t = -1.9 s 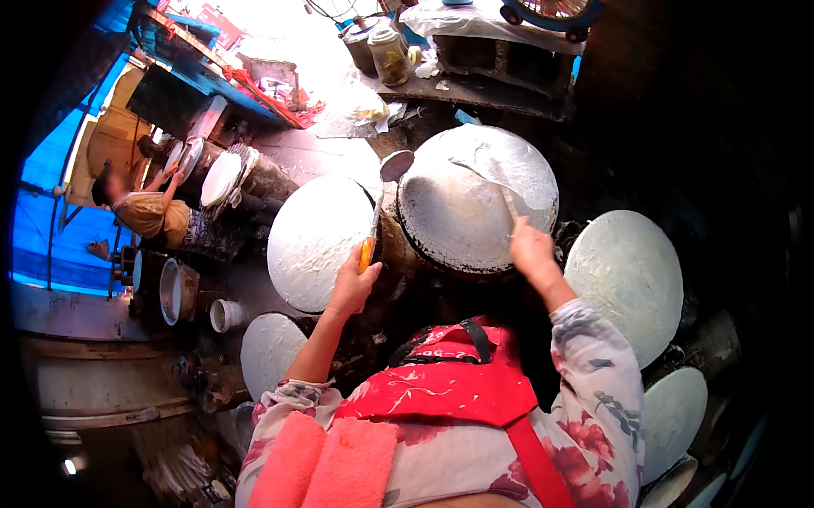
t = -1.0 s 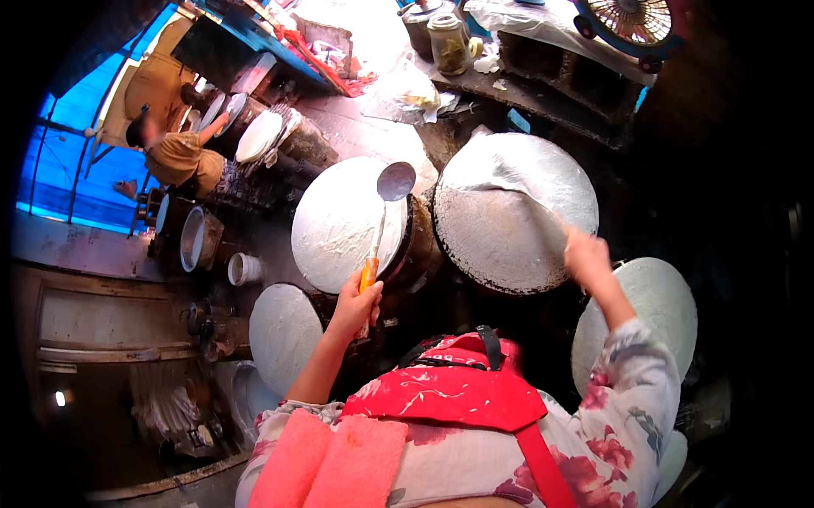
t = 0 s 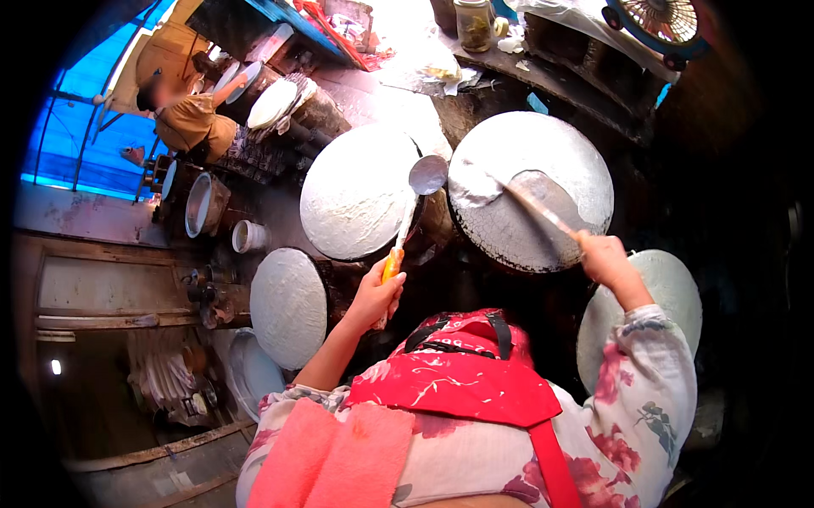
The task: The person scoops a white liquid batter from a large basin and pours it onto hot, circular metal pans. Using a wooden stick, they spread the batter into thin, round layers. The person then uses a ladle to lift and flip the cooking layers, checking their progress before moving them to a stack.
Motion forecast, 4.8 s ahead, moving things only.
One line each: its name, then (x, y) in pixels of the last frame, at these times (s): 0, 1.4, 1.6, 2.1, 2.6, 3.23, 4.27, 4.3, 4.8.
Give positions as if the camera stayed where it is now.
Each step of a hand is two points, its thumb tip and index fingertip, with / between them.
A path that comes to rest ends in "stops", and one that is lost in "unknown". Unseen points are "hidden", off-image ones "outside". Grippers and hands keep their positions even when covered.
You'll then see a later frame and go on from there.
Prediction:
metal ladle with orange handle: (404, 229) (369, 240) (373, 248) (383, 256) (400, 246) (398, 252) (408, 254) (408, 252) (423, 226)
long flat wooden spreading stick: (541, 210) (486, 268) (478, 268) (530, 295) (533, 280) (579, 229) (548, 241) (564, 238) (575, 274)
left hand: (403, 279)/(400, 258) (362, 294)/(364, 267) (364, 298)/(369, 275) (370, 294)/(379, 285) (378, 289)/(389, 281) (377, 295)/(387, 285) (391, 290)/(400, 285) (391, 291)/(399, 286) (412, 269)/(419, 253)
right hand: (588, 251)/(587, 247) (472, 305)/(473, 306) (468, 308)/(470, 312) (517, 327)/(513, 329) (529, 321)/(529, 325) (572, 245)/(573, 249) (559, 272)/(561, 274) (568, 267)/(569, 269) (550, 315)/(553, 320)

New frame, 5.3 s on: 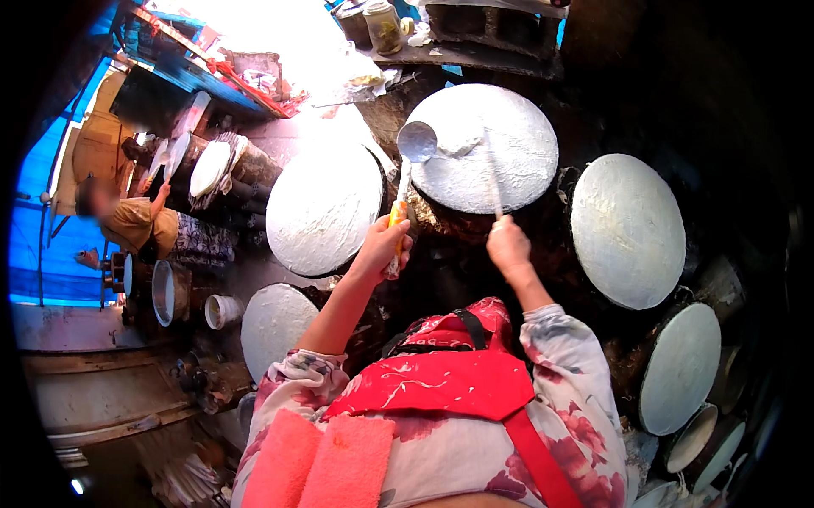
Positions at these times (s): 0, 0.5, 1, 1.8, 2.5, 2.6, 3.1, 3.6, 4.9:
metal ladle with orange handle: (403, 188) (377, 185) (315, 213) (298, 263) (390, 297) (370, 292) (355, 258) (340, 290) (282, 322)
long flat wooden spreading stick: (493, 182) (430, 176) (439, 204) (451, 241) (511, 316) (502, 302) (420, 236) (393, 279) (403, 253)
left hand: (408, 221)/(407, 225) (366, 215)/(380, 210) (301, 247)/(326, 233) (295, 293)/(312, 281) (387, 337)/(397, 328) (373, 329)/(380, 321) (376, 291)/(372, 283) (359, 317)/(363, 309) (281, 358)/(296, 344)
right hand: (494, 223)/(499, 227) (451, 208)/(457, 209) (506, 212)/(511, 219) (502, 289)/(512, 291) (516, 375)/(521, 373) (509, 362)/(515, 360) (444, 283)/(450, 287) (421, 315)/(423, 318) (413, 297)/(423, 293)

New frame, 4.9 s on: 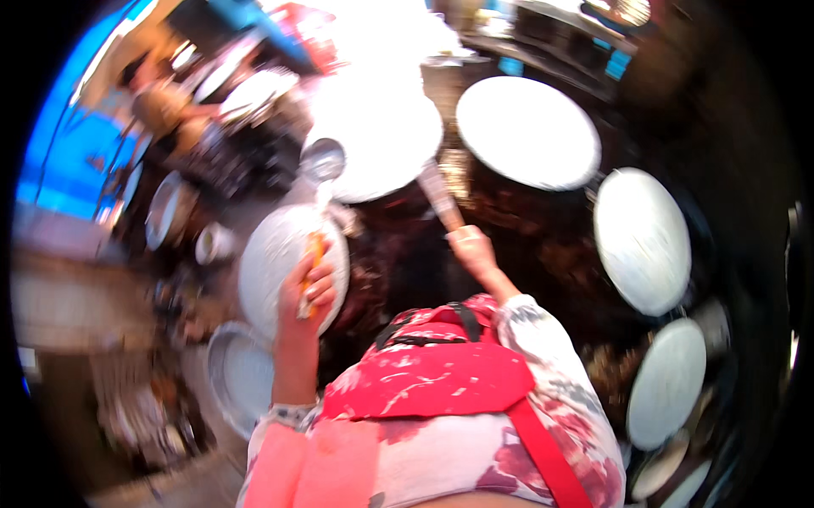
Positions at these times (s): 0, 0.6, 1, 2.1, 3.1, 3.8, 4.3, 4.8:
metal ladle with orange handle: (320, 216) (518, 225) (551, 298) (627, 305) (649, 325) (643, 309) stops
long flat wooden spreading stick: (441, 201) (563, 275) (595, 468) (614, 465) (596, 460) (606, 459) (603, 453) (659, 452)
left hand: (306, 255)/(327, 244) (472, 237)/(495, 247) (516, 297)/(524, 309) (597, 307)/(605, 317) (627, 324)/(631, 334) (620, 311)/(625, 320) (626, 307)/(631, 318) (618, 310)/(624, 317)
right hand: (442, 243)/(449, 245) (540, 338)/(543, 338) (561, 471)/(555, 474) (579, 473)/(575, 478) (557, 468)/(551, 472) (570, 466)/(564, 470) (572, 461)/(568, 464) (651, 440)/(641, 446)

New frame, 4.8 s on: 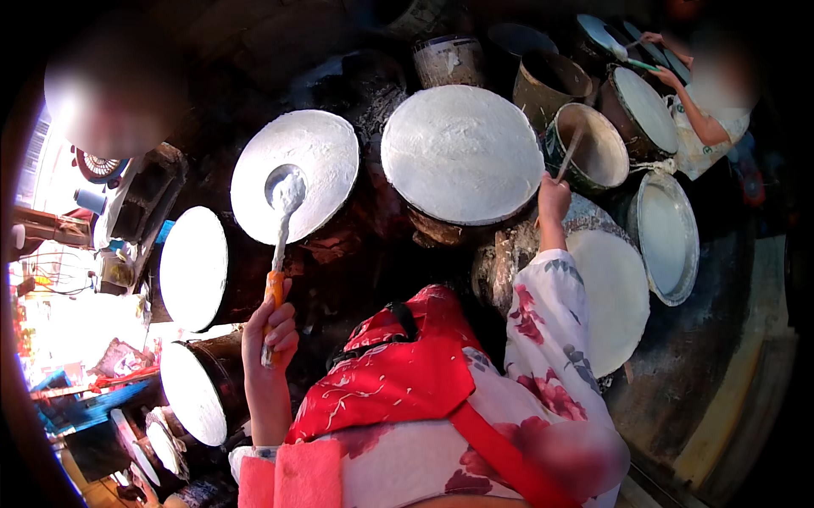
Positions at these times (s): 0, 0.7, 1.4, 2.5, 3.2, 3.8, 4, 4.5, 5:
metal ladle with orange handle: (279, 254) (249, 274) (278, 232) (335, 213) (329, 216) (305, 232) (290, 241) (278, 253) (244, 250)
long flat wooden spreading stick: (566, 160) (533, 84) (774, 243) (682, 298) (638, 263) (560, 236) (570, 255) (554, 231) (206, 263)
thin round white crepe: (460, 155) (459, 153) (673, 258) (584, 300) (589, 302) (597, 305) stops
left hand: (267, 299)/(286, 280) (242, 316)/(260, 299) (258, 268)/(278, 258) (298, 247)/(328, 240) (296, 250)/(325, 239) (275, 265)/(305, 256) (263, 277)/(291, 266) (262, 288)/(286, 279) (251, 278)/(263, 283)
right hand: (544, 173)/(551, 185) (531, 143)/(534, 144) (734, 247)/(733, 242) (649, 302)/(647, 303) (635, 293)/(634, 288) (564, 304)/(582, 291) (563, 321)/(583, 307) (544, 303)/(551, 300) (274, 290)/(271, 268)

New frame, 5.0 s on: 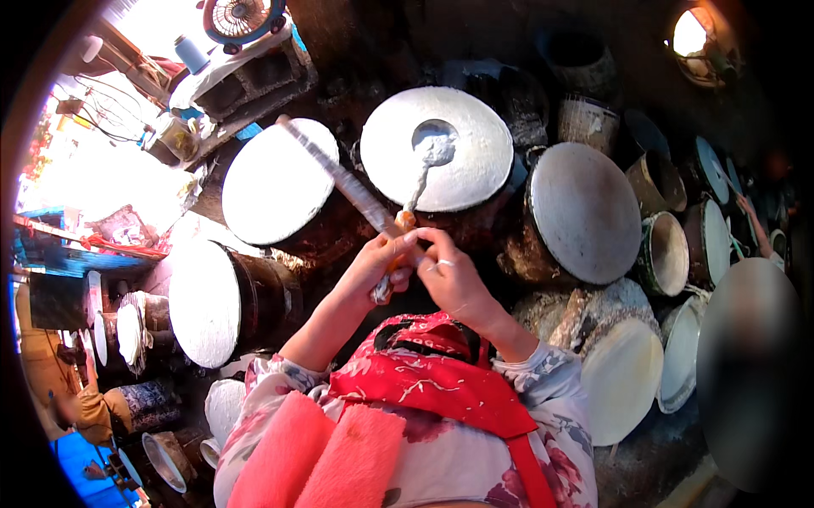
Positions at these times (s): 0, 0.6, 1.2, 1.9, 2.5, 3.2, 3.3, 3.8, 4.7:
metal ladle with orange handle: (412, 201) (334, 141) (322, 141) (330, 157) (350, 139) (389, 120) (391, 118) (409, 114) (357, 111)
long flat wooden spreading stick: (352, 188) (321, 176) (306, 181) (308, 206) (322, 190) (358, 161) (361, 161) (370, 147) (322, 153)
dark greasy wiping cloth: hidden hidden (547, 94) (578, 147) (595, 154) (558, 151) (587, 144) (618, 277) (548, 173)
left hand: (410, 234)/(411, 243) (342, 172)/(333, 177) (318, 171)/(320, 171) (316, 189)/(321, 184) (332, 175)/(328, 175) (376, 149)/(374, 144) (378, 147)/(377, 141) (380, 137)/(396, 136) (335, 137)/(349, 133)
right hand: (422, 256)/(424, 233) (482, 108)/(485, 101) (552, 91)/(553, 85) (584, 160)/(578, 148) (595, 155)/(591, 148) (561, 144)/(556, 145) (585, 151)/(581, 154) (597, 281)/(613, 271) (539, 190)/(537, 176)

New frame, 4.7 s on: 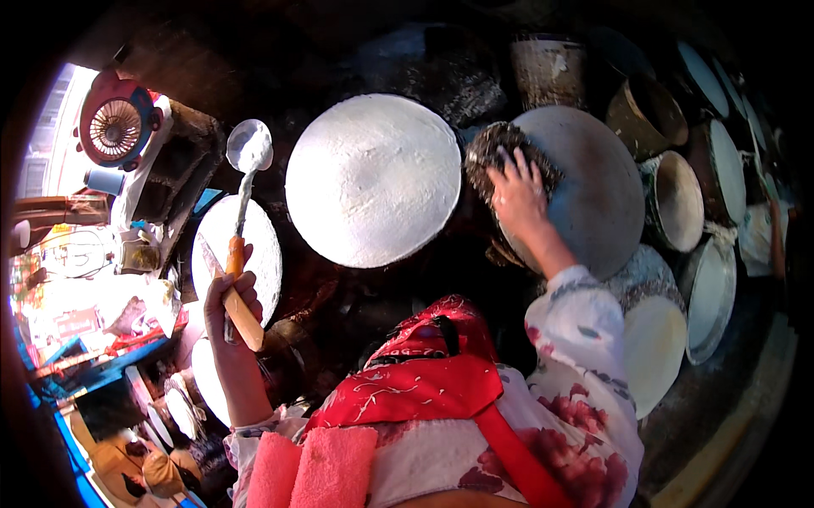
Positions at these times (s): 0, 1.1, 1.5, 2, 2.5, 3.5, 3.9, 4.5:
metal ladle with orange handle: (240, 222) (210, 262) (236, 381) outside outside outside outside outside
long flat wooden spreading stick: (229, 292) (222, 326) (273, 408) outside (335, 498) (328, 499) (331, 491) (342, 421)
dark greasy wiping cloth: (506, 163) (427, 74) hidden hidden hidden hidden hidden hidden
left hand: (229, 274)/(247, 245) (213, 309)/(228, 278) (258, 401)/(257, 379) outside outside outside outside outside
right hand: (500, 188)/(493, 169) (428, 64)/(429, 57) (267, 291)/(252, 288) outside (367, 485)/(363, 482) (362, 484)/(364, 482) (365, 475)/(368, 472) (386, 433)/(382, 427)

